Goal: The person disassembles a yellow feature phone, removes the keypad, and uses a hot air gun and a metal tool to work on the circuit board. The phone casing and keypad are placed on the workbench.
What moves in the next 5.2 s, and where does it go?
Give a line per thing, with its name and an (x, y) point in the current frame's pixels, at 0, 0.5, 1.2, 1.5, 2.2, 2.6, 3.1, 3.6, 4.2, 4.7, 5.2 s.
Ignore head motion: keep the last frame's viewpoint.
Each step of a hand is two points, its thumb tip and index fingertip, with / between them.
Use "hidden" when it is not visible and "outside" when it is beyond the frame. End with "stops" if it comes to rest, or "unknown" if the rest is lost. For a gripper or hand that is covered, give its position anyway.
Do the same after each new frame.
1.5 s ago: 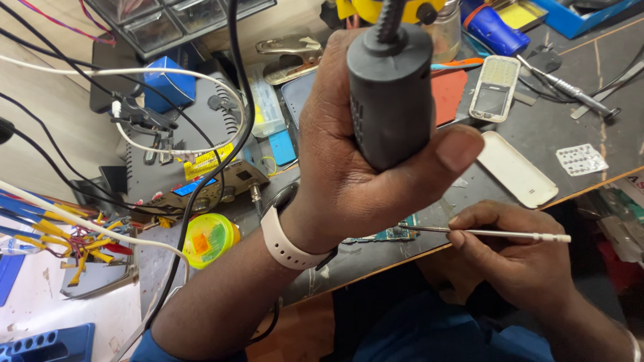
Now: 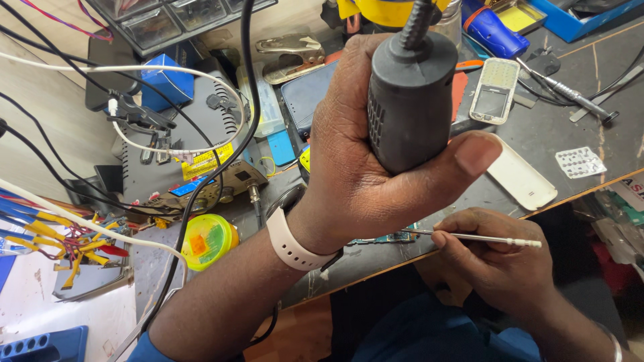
dark grey hot air gun: (410, 101) (408, 102) (394, 102) (395, 104) (405, 114) (403, 114) (412, 118) (376, 108) (382, 116) (374, 109) (378, 114)
thin metal tool with white handle: (473, 237) (474, 237) (482, 243) (482, 244) (487, 244) (491, 243) (499, 239) (491, 235) (489, 232) stops
left hand: (473, 167)/(425, 79) (474, 167)/(425, 80) (464, 154)/(415, 75) (465, 156)/(418, 81) (481, 168)/(432, 98) (479, 170)/(428, 106) (485, 176)/(437, 100) (443, 139)/(401, 67) (447, 138)/(405, 71) (442, 132)/(403, 61) (446, 138)/(403, 73)
right hand: (438, 239)/(440, 231) (440, 239)/(441, 231) (447, 242)/(451, 237) (446, 242)/(450, 237) (457, 244)/(460, 241) (463, 244)/(464, 241) (468, 239)/(469, 236) (462, 237)/(464, 235) (461, 234)/(462, 232) stops

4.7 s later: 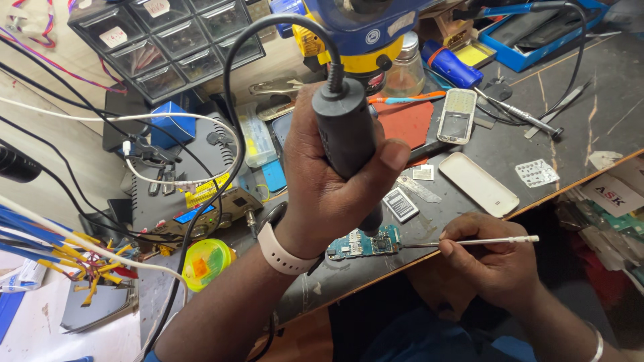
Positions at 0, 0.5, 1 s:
left hand: (403, 151)/(367, 97) (406, 156)/(367, 106) (411, 159)/(368, 118)

